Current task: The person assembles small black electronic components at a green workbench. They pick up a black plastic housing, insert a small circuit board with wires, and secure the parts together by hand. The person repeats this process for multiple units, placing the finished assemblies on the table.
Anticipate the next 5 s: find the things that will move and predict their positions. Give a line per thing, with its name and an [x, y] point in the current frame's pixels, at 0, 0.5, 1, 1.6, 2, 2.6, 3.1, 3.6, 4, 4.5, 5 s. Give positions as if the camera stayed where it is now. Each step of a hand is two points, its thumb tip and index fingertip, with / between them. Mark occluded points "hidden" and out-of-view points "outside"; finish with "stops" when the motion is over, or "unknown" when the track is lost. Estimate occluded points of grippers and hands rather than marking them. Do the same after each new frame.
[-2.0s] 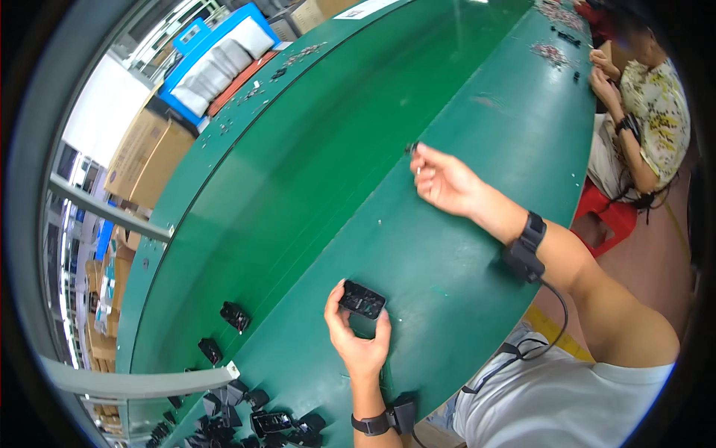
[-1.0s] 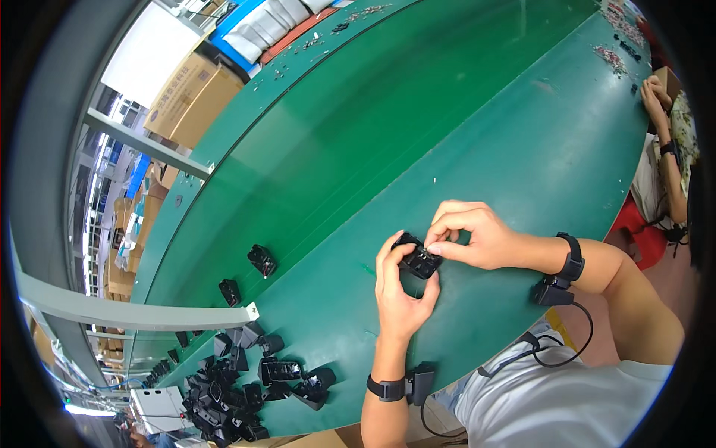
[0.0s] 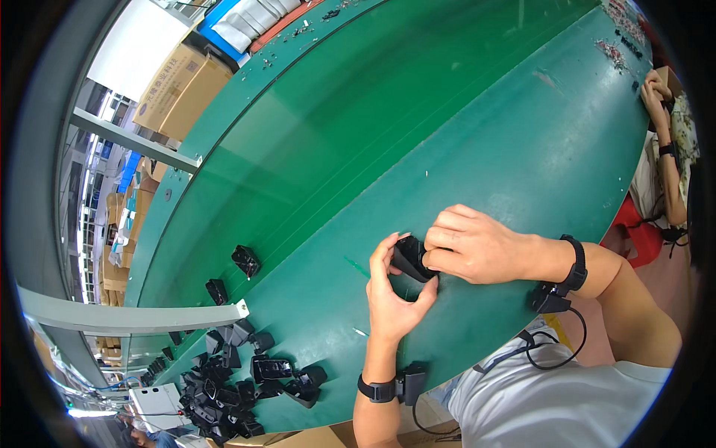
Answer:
black plastic housing: [413, 259] [411, 257] [388, 278] [386, 308] [386, 313] [266, 245] [261, 235] stops
small circuit board with wires: hidden hidden hidden hidden hidden hidden hidden hidden [503, 136] [401, 199] [405, 214]
left hand: [433, 280]/[396, 235] [434, 278]/[390, 232] [432, 271]/[378, 229] [444, 268]/[400, 240] [443, 260]/[400, 229] [317, 380]/[291, 378] [342, 356]/[307, 355] [330, 361]/[303, 362] [334, 352]/[295, 346] [323, 354]/[288, 353] [349, 322]/[321, 296]
right hand: [442, 266]/[440, 259] [429, 270]/[418, 260] [434, 273]/[420, 267] [435, 251]/[428, 266] [442, 246]/[434, 253] [315, 219]/[312, 205] [352, 205]/[326, 187] [555, 117]/[557, 99] [510, 143]/[496, 134] [412, 207]/[408, 192] [417, 217]/[417, 211]

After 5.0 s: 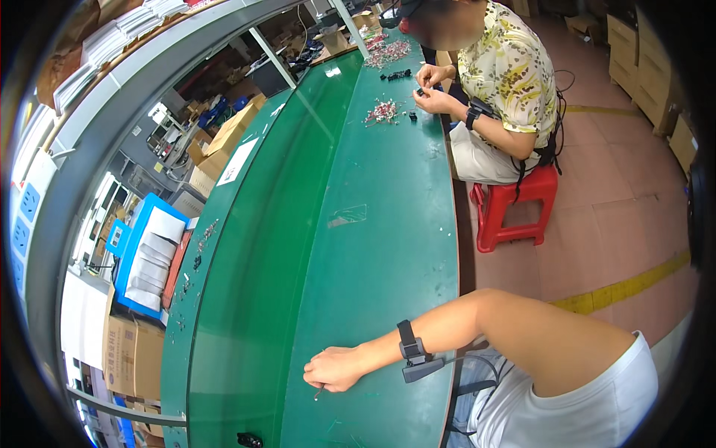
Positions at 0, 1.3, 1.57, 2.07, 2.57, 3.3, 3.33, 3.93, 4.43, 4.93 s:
small circuit board with wires: [319, 390] [326, 428] [332, 428] [345, 428] [341, 429] [341, 430] [341, 430] [345, 434] [355, 433] hidden
left hand: outside [345, 431]/[333, 429] [344, 431]/[338, 423] [343, 428]/[338, 416] [341, 426]/[331, 415] [367, 439]/[325, 417] [364, 439]/[323, 416] [325, 443]/[327, 415] [334, 434]/[338, 412] [322, 441]/[333, 413]
right hand: [328, 385]/[324, 383] [335, 433]/[333, 432] [339, 432]/[333, 430] [345, 424]/[338, 424] [344, 423]/[335, 424] [343, 426]/[338, 426] [343, 425]/[337, 425] [352, 428]/[346, 431] [360, 425]/[356, 428] [359, 436]/[347, 437]

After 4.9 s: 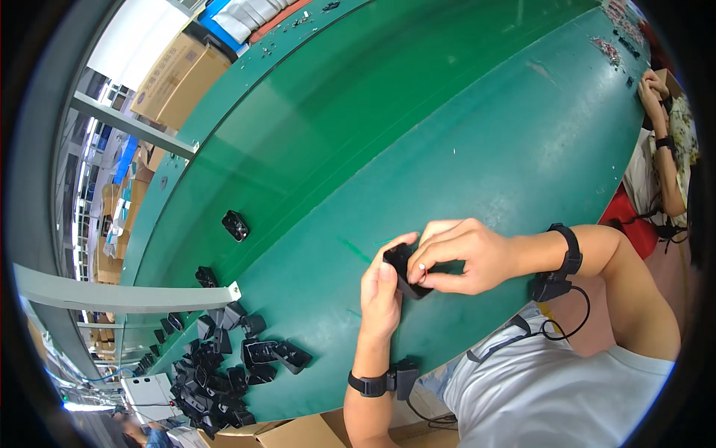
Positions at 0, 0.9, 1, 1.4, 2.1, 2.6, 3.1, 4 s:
black plastic housing: [407, 270] [392, 280] [392, 282] [368, 264] [279, 203] [265, 215] stops
small circuit board with wires: hidden [594, 101] [594, 101] [594, 101] [594, 101] [594, 101] [585, 97] [396, 235]
left hand: [379, 261]/[404, 233] [385, 250]/[389, 227] [385, 252]/[388, 227] [286, 345]/[319, 270] unknown
right hand: [426, 285]/[418, 277] [436, 290]/[428, 278] [435, 287]/[428, 279] [428, 259]/[420, 249] [310, 201]/[302, 184] [485, 119]/[479, 105] [578, 102]/[578, 91] [387, 252]/[385, 239]

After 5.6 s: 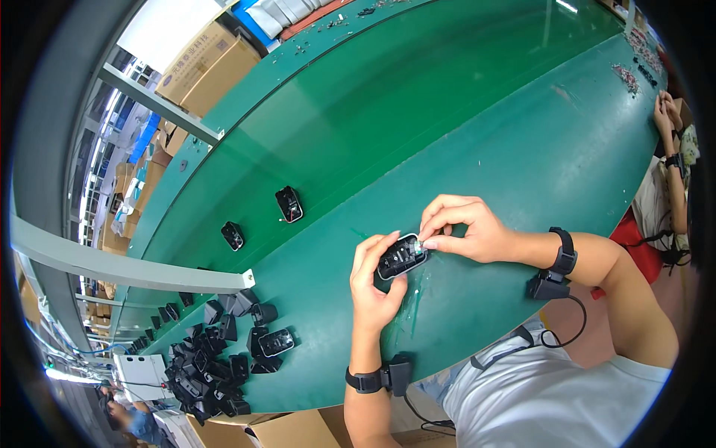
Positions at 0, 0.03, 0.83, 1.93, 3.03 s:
black plastic housing: [401, 256] [402, 258] [411, 266] [411, 272] [431, 241]
small circuit board with wires: [416, 245] [416, 248] [420, 262] hidden hidden
left hand: [399, 274]/[395, 235] [399, 277]/[398, 237] [405, 282]/[412, 243] [406, 291]/[405, 245] [406, 241]/[393, 216]
right hand: [430, 246]/[424, 239] [430, 247]/[423, 240] [427, 262]/[428, 254] [438, 279]/[422, 274] [452, 267]/[449, 251]

